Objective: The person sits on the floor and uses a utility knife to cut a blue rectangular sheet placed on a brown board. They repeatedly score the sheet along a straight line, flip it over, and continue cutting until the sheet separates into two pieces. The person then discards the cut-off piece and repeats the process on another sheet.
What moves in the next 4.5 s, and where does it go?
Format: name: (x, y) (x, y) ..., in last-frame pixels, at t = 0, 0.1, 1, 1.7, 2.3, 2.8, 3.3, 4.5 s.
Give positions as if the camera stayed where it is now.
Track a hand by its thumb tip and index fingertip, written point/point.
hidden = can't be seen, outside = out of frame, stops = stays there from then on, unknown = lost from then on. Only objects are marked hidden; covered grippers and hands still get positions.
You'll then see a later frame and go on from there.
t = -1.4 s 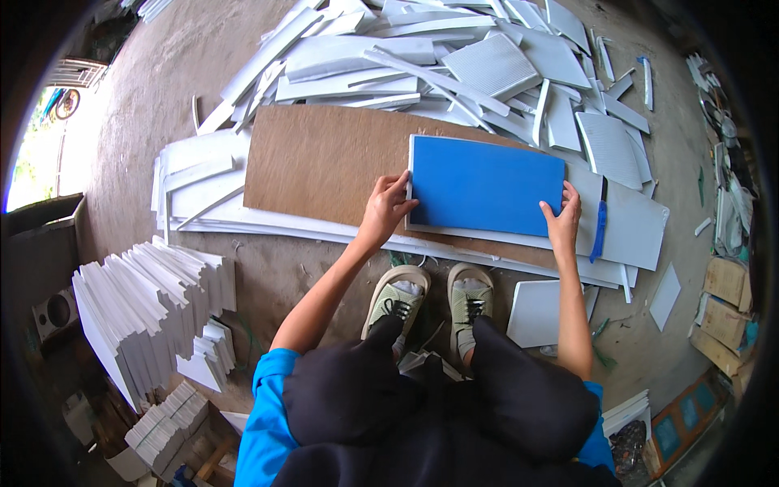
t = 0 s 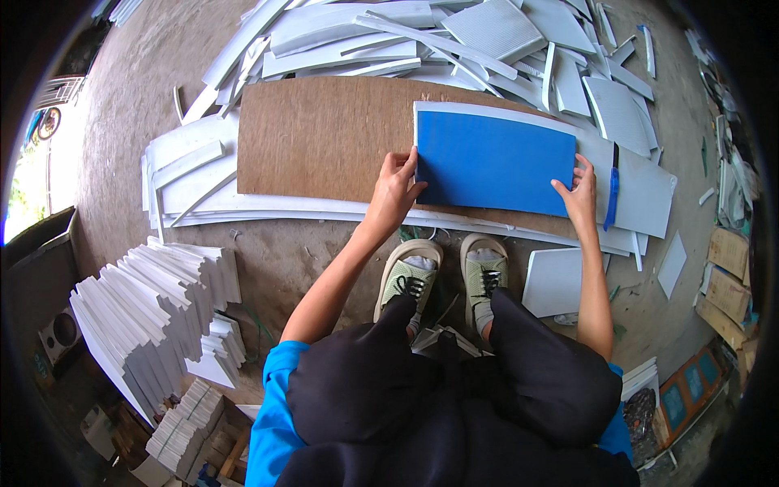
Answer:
blue rectangular sheet: (494, 162) (494, 162) (489, 158) (428, 145) stops
long white foam sheet: (554, 174) (553, 174) (551, 167) (511, 144) (512, 141) (513, 141) (508, 141) (523, 139)
left hand: (422, 183)/(418, 147) (421, 183)/(418, 147) (420, 153)/(403, 133) (371, 204)/(337, 140) (367, 196)/(338, 140) (367, 197)/(338, 142) (366, 199)/(338, 145) (359, 199)/(350, 181)
right hand: (554, 183)/(577, 156) (554, 182)/(577, 156) (546, 177)/(569, 150) (501, 150)/(519, 121) (500, 152)/(518, 120) (498, 153)/(514, 121) (497, 153)/(513, 119) (517, 151)/(530, 118)

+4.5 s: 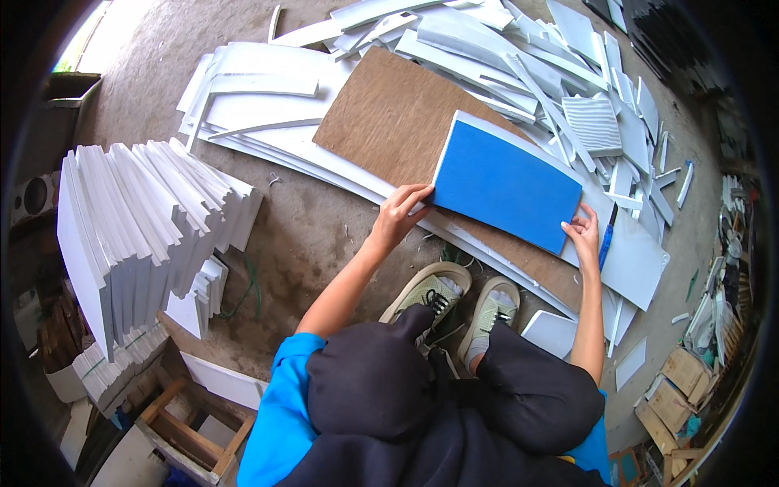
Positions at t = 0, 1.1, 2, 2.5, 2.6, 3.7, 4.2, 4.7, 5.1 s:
blue rectangular sheet: (505, 185) (512, 190) (512, 188) (514, 188) (514, 188) (531, 194) stops
blue utility knife: (607, 237) (607, 237) (605, 236) (615, 238) (615, 235) (597, 218) (595, 224) (588, 228) (584, 241)
left hand: (428, 206)/(433, 187) (417, 189)/(421, 158) (563, 203)/(571, 167) (560, 207)/(571, 174) (560, 207)/(570, 175) (587, 193)/(582, 170) (592, 193)/(584, 193) (587, 205)/(579, 205) (587, 214)/(582, 217)
right hand: (563, 224)/(581, 203) (574, 226)/(585, 214) (590, 246)/(604, 240) (603, 237)/(593, 244) (604, 236)/(592, 244) (589, 223)/(575, 244) (588, 229)/(572, 244) (579, 235)/(565, 252) (571, 245)/(564, 247)

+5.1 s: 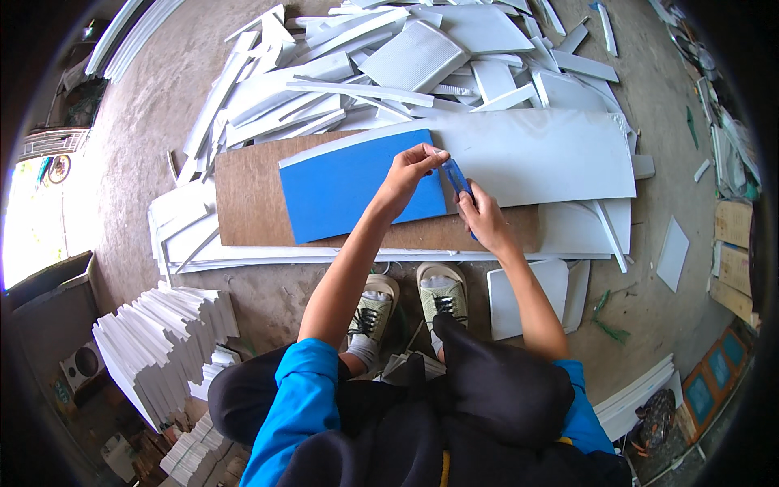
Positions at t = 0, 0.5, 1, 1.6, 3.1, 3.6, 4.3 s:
blue utility knife: (459, 184) (451, 153) (440, 149) (448, 188) (439, 152) (456, 227) (488, 228)
left hand: (444, 155)/(444, 160) (427, 159)/(420, 134) (426, 155)/(417, 129) (425, 152)/(419, 128) (424, 153)/(415, 128) (423, 154)/(415, 128) (422, 151)/(413, 118)
right hand: (459, 194)/(459, 199) (451, 164)/(463, 156) (436, 155)/(447, 145) (442, 172)/(449, 166) (436, 149)/(444, 146) (451, 212)/(454, 204) (479, 224)/(484, 224)

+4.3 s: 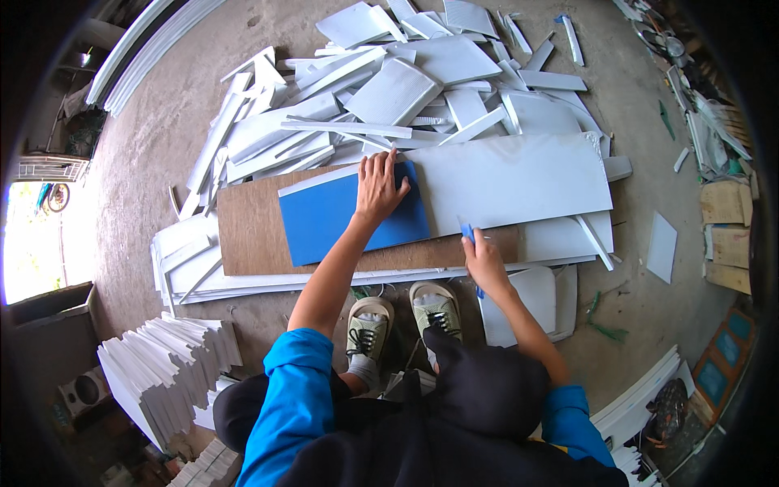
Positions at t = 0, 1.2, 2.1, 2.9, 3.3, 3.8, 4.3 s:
long white foam sheet: (448, 190) (450, 206) stops
blue utility knife: (470, 243) (441, 211) (432, 189) (424, 216) (433, 206) (416, 182) (443, 263)
left hand: (404, 179)/(394, 150) (309, 225)/(275, 238) (374, 179)/(358, 162) (396, 161)/(390, 168) stops
right hand: (461, 241)/(466, 240) (427, 214)/(435, 206) (429, 196)/(439, 192) (425, 216)/(431, 213) (434, 211)/(442, 211) (418, 187)/(423, 185) (446, 269)/(451, 265)

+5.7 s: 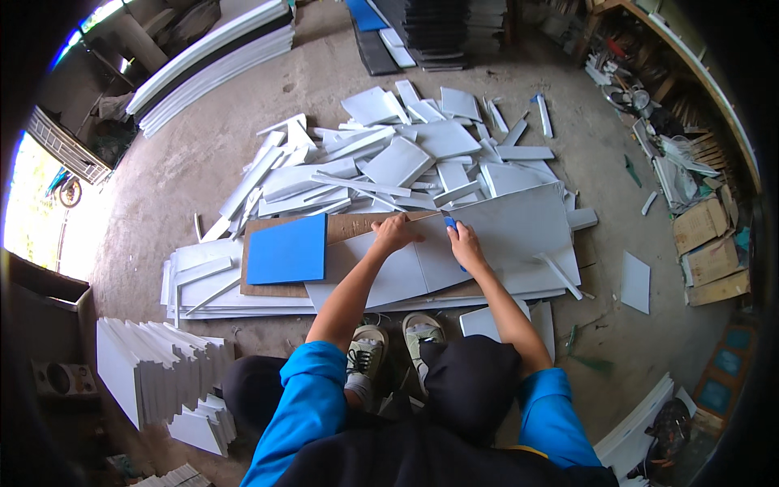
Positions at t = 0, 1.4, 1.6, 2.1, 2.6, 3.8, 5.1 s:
long white foam sheet: (447, 248) (422, 204) (422, 205) (423, 204) (420, 205) (418, 207) (415, 213)
blue utility knife: (453, 230) (442, 218) (436, 228) (426, 212) (413, 210) (411, 219) (413, 231)
left hand: (424, 241)/(406, 220) (386, 206)/(384, 197) (382, 201)/(383, 191) (388, 203)/(391, 187) (391, 198)/(390, 190) (388, 205)/(389, 199) (386, 210)/(389, 201)
right hand: (450, 228)/(455, 228) (434, 228)/(440, 199) (433, 238)/(436, 201) (429, 222)/(439, 220) (420, 223)/(426, 220) (405, 226)/(420, 216) (408, 227)/(417, 228)

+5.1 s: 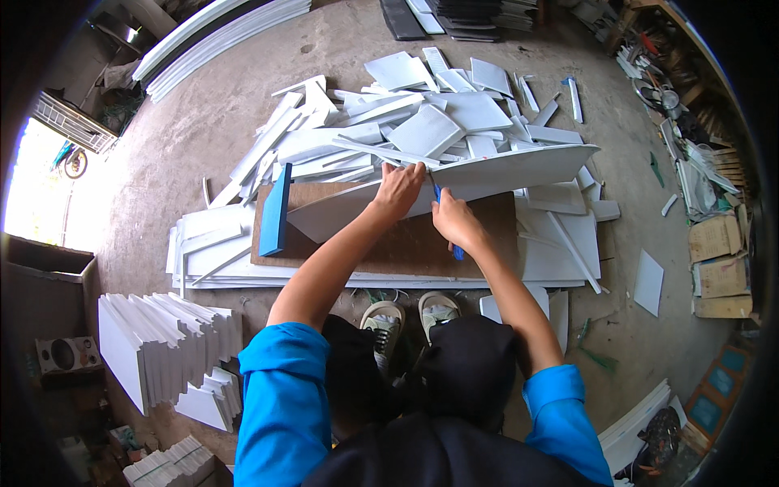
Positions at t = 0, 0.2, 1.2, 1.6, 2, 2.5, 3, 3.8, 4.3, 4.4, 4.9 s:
blue rectangular sheet: (275, 211) (275, 211) (275, 211) (275, 211) (275, 211) (275, 211) (275, 211) (308, 213) (330, 207) (346, 212) (368, 219)
long white foam sheet: (441, 186) (442, 188) (446, 191) (443, 190) (446, 196) (438, 189) (356, 209) (340, 211) stops
blue utility knife: (442, 207) (441, 212) (446, 220) (446, 222) (448, 231) (441, 248) (473, 216) (428, 200) (434, 208) (434, 209) (458, 209)
white foam offcut panel: hidden hidden hidden hidden hidden hidden (488, 166) (475, 169) (463, 168) (463, 169) (488, 163)
left hand: (412, 182)/(416, 172) (413, 184)/(417, 175) (433, 183)/(429, 172) (433, 183)/(433, 173) (438, 191)/(438, 183) (434, 183)/(424, 170) (427, 161)/(411, 126) (280, 240)/(258, 240) (318, 236)/(278, 227) (330, 240)/(292, 223) (333, 232)/(300, 229)
right hand: (437, 203)/(445, 204) (437, 199)/(442, 197) (441, 205)/(442, 201) (445, 215)/(446, 212) (444, 223)/(446, 218) (436, 249)/(444, 239) (468, 225)/(475, 225) (419, 197)/(428, 199) (424, 203)/(429, 207) (425, 202)/(429, 207) (460, 207)/(467, 197)

